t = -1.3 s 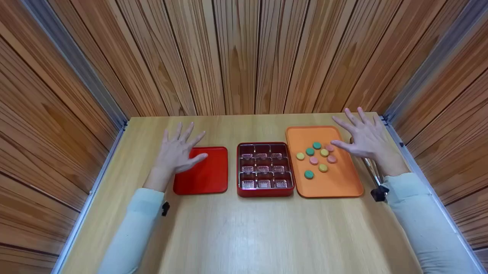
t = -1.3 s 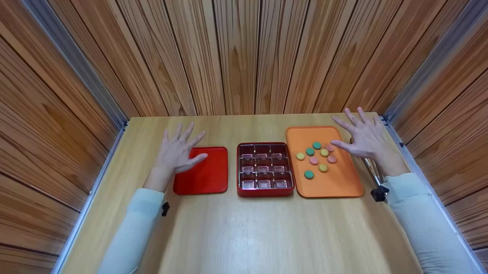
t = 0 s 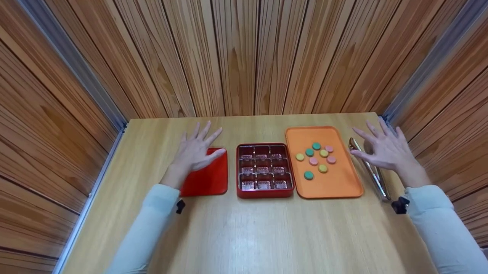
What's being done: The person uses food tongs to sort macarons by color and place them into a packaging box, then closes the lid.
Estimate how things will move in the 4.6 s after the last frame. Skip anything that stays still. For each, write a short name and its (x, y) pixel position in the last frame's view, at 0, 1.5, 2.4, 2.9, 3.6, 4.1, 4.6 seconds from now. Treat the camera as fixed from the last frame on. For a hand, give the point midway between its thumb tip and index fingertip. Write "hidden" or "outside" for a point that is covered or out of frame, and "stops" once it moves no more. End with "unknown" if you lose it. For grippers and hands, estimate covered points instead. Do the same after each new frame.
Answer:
metal food tongs: (371, 167) (371, 167) (369, 164) (370, 164) (371, 159) (374, 154) (370, 148)
left hand: (227, 140) (245, 158) (248, 174) stops
right hand: (355, 141) (367, 149) (373, 162) (374, 162) (375, 157) (380, 158) (376, 152)

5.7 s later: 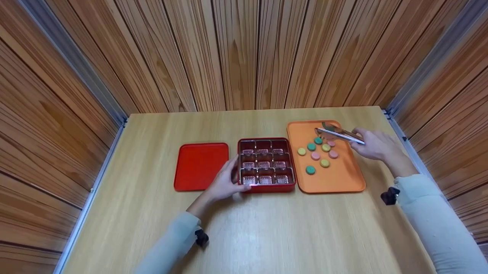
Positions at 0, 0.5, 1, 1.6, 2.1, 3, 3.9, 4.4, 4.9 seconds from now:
metal food tongs: (345, 135) (338, 138) (337, 139) (337, 140) (337, 140) (335, 133) (308, 132) (288, 134) (272, 137)
green macaron: (318, 141) (318, 141) (318, 141) (318, 140) (319, 139) (316, 132) (288, 131) (268, 135) (253, 140)
right hand: (354, 140) (347, 142) (346, 144) (345, 146) (345, 146) (343, 137) (317, 135) (299, 137) (283, 139)

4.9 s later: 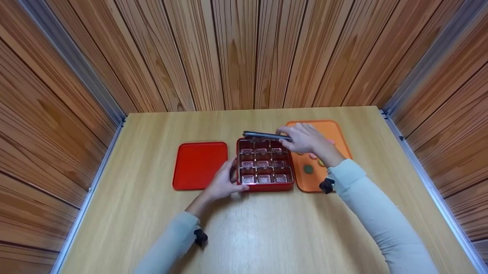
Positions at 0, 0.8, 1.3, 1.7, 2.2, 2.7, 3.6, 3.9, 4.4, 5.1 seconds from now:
metal food tongs: (271, 136) (264, 142) (264, 142) (266, 141) (278, 138) (296, 137) (326, 135) (328, 140) (330, 142) (330, 144)
green macaron: (252, 139) (247, 147) stops
right hand: (282, 138) (276, 143) (275, 144) (278, 143) (288, 140) (306, 140) (335, 140) (338, 144) (340, 148) (339, 150)

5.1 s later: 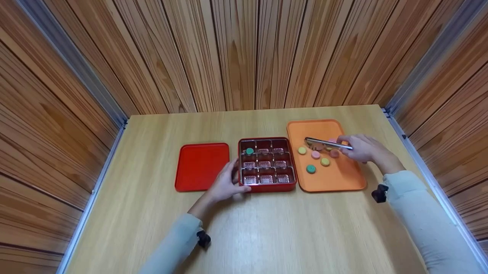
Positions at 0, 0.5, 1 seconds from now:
metal food tongs: (332, 144) (334, 139) (328, 134)
green macaron: (312, 145) (312, 140) (307, 135)
right hand: (341, 150) (342, 146) (337, 140)

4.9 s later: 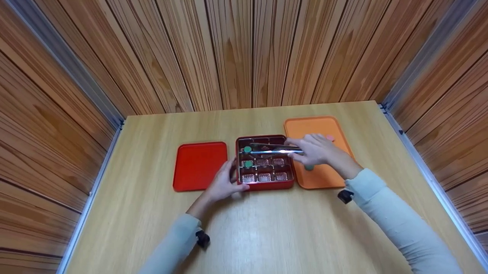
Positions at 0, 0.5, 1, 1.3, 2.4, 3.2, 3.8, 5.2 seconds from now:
metal food tongs: (280, 149) (297, 149) (317, 149) (326, 149) (331, 160) (334, 156) (331, 145) (292, 149)
green macaron: (309, 167) (309, 167) (309, 167) (309, 167) (309, 167) (310, 160) (309, 149) (268, 155)
right hand: (291, 151) (309, 152) (326, 153) (335, 152) (342, 164) (344, 162) (341, 151) (302, 152)

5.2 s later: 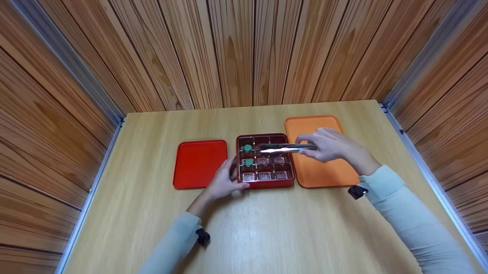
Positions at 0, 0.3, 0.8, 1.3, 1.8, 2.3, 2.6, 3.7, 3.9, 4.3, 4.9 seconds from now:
metal food tongs: (292, 148) (282, 152) (271, 158) (269, 163) (268, 164) (269, 163) (274, 157) (303, 142) (308, 140) (316, 142) (318, 141)
green macaron: (268, 153) (259, 158) (249, 166) (248, 172) (248, 175) stops
right hand: (303, 151) (294, 153) (282, 158) (278, 163) (278, 164) (280, 163) (285, 157) (312, 146) (317, 145) (327, 147) (329, 146)

